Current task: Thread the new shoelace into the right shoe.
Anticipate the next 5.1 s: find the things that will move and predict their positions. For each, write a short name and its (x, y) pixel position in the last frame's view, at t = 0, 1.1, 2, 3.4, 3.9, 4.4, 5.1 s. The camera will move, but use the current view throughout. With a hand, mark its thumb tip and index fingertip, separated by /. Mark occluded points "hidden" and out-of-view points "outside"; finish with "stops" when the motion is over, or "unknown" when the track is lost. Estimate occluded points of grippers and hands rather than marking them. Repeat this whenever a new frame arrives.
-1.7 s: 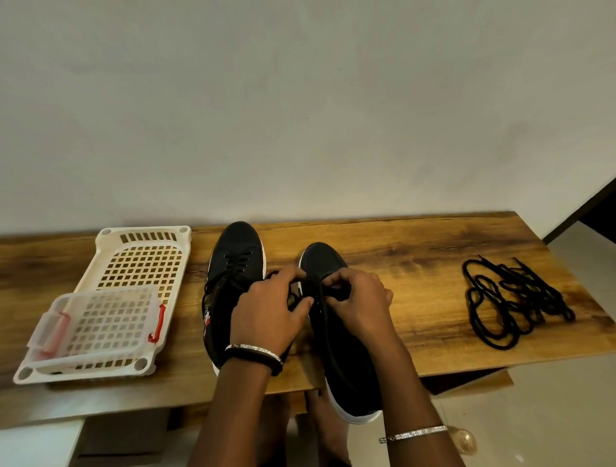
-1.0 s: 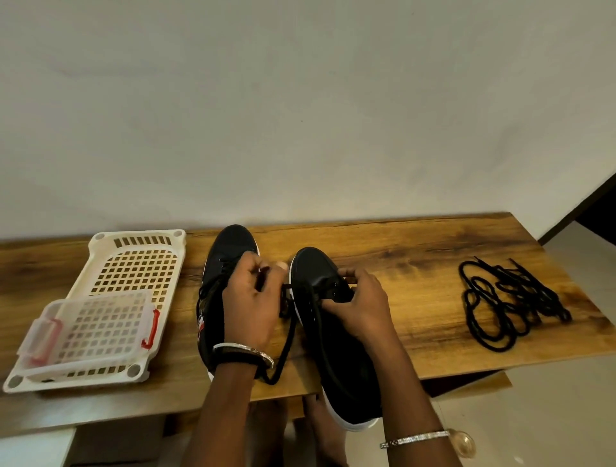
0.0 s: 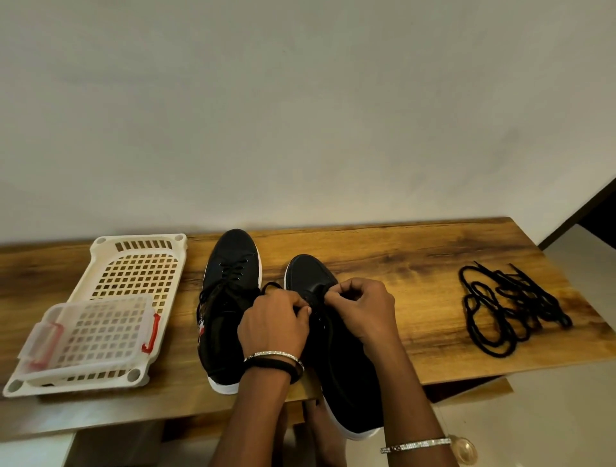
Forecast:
black shoelace: (314, 306) (284, 350) (285, 326) (287, 306) (326, 287) (323, 275) (327, 287)
left hand: (311, 297)/(307, 296) (285, 252)/(297, 254) (267, 257)/(271, 262) (245, 278)/(248, 248) (325, 286)/(336, 255) (313, 287)/(321, 255) (316, 282)/(317, 278)
right hand: (328, 295)/(330, 295) (336, 263)/(331, 271) (324, 262)/(319, 283) (405, 251)/(393, 268) (337, 271)/(338, 290) (345, 277)/(344, 270) (339, 309)/(341, 285)

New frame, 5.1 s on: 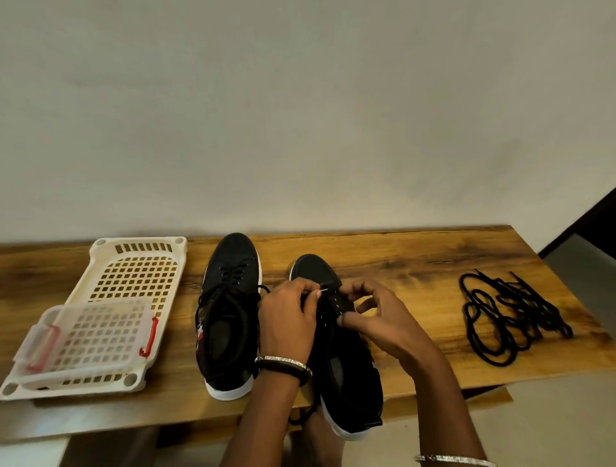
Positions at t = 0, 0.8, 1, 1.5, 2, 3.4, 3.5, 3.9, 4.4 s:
black shoelace: (327, 293) (336, 300) (337, 300) (340, 298) (347, 292) (374, 309) (366, 302) (393, 289) (362, 300)
left hand: (316, 288)/(317, 284) (322, 298)/(325, 300) (324, 296)/(327, 298) (328, 291)/(327, 288) (338, 298)/(330, 289) (350, 320)/(326, 278) stops
right hand: (339, 316)/(341, 291) (355, 308)/(335, 296) (356, 311)/(333, 299) (346, 290)/(337, 301) (359, 284)/(351, 294) (380, 282)/(383, 278) (354, 301)/(352, 298) (411, 279)/(407, 276) (350, 298)/(349, 301)

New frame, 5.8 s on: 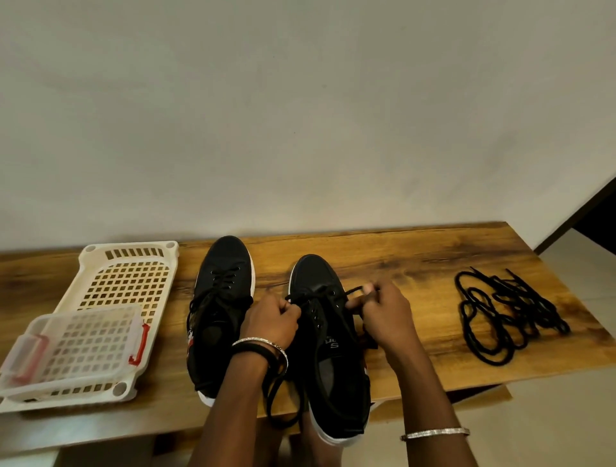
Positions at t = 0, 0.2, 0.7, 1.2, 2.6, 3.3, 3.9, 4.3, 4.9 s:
black shoelace: (332, 298) (342, 299) (333, 299) (323, 299) (330, 297) (326, 301) (320, 296) (323, 296) (366, 320)
left hand: (293, 308)/(297, 324) (291, 307)/(297, 322) (297, 306)/(297, 313) (300, 298)/(297, 303) (315, 295)/(316, 296) (307, 304)/(303, 309) (285, 298)/(292, 297) (289, 284)/(293, 292) (342, 286)/(343, 283)
right hand: (366, 287)/(359, 292) (387, 294)/(376, 298) (365, 288)/(358, 294) (333, 302)/(334, 302) (342, 295)/(340, 307) (353, 296)/(352, 312) (353, 297)/(349, 304) (350, 289)/(350, 302) (350, 276)/(345, 302)

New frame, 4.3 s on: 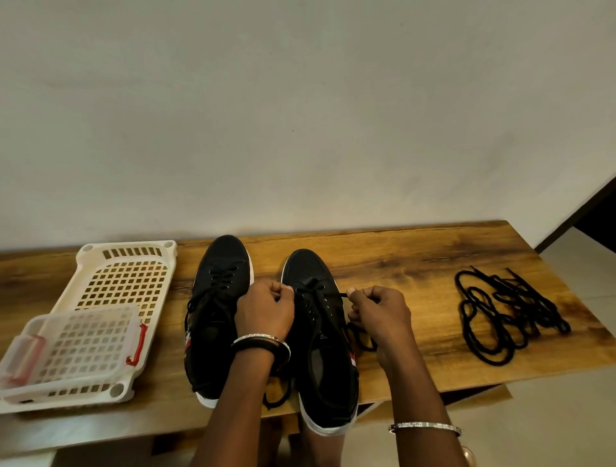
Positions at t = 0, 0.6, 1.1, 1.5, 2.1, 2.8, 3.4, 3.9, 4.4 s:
black shoelace: (322, 296) (365, 321) (370, 278) (345, 263) (359, 287) (316, 288) (313, 288) (306, 292) (308, 289)
left hand: (288, 284)/(292, 292) (341, 286)/(343, 282) (318, 280)/(324, 258) (299, 259)/(298, 251) (311, 270)/(318, 234) (302, 289)/(294, 290) (306, 299)/(305, 296) (302, 308)/(301, 302) (297, 294)/(299, 300)
right hand: (350, 288)/(349, 302) (349, 276)/(344, 302) (416, 253)/(403, 262) (389, 262)/(380, 280) (438, 249)/(413, 257) (333, 297)/(344, 288) (321, 293)/(327, 286) (313, 300)/(321, 290) (312, 304)/(320, 295)

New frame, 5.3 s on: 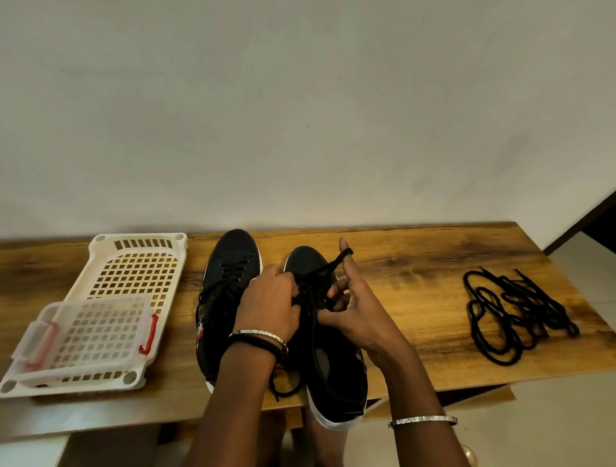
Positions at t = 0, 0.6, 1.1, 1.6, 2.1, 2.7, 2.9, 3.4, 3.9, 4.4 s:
black shoelace: (314, 277) (291, 296) (308, 287) (290, 302) (312, 288) (282, 315) (307, 293) (285, 313) (288, 299) (302, 290)
left hand: (300, 296)/(299, 288) (247, 237)/(242, 259) (291, 272)/(288, 290) (284, 276)/(272, 276) (305, 292)/(304, 288) (278, 290)/(274, 308) (292, 285)/(288, 288) (279, 273)/(290, 287) (274, 281)/(282, 286) (285, 285)/(287, 280)
right hand: (314, 313)/(344, 236) (316, 314)/(320, 251) (317, 315)/(333, 243) (316, 317)/(325, 274) (320, 317)/(340, 257) (313, 317)/(336, 255) (318, 316)/(336, 260) (321, 314)/(335, 267) (322, 306)/(326, 282) (326, 302)/(328, 283)

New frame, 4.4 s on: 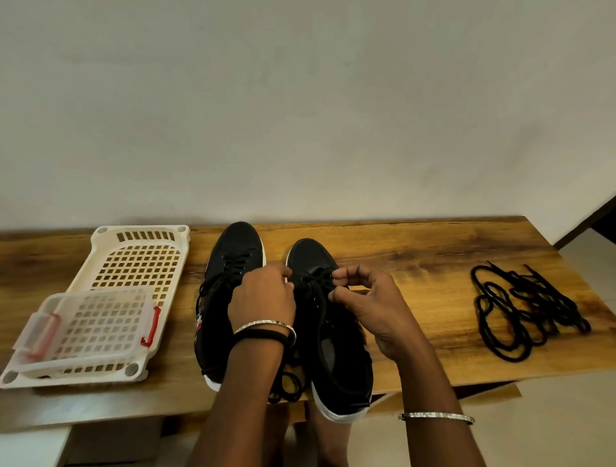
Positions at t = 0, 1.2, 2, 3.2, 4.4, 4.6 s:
black shoelace: (306, 283) (347, 242) (337, 274) (328, 276) (332, 288) (335, 287)
left hand: (289, 277)/(291, 272) (248, 249)/(259, 257) (319, 261)/(336, 253) (332, 278)/(332, 267) (325, 285)/(325, 287) (327, 282)/(327, 282)
right hand: (331, 295)/(333, 276) (482, 233)/(473, 237) (339, 257)/(338, 287) (338, 260)/(339, 270) (341, 299)/(331, 289) (346, 301)/(331, 292)

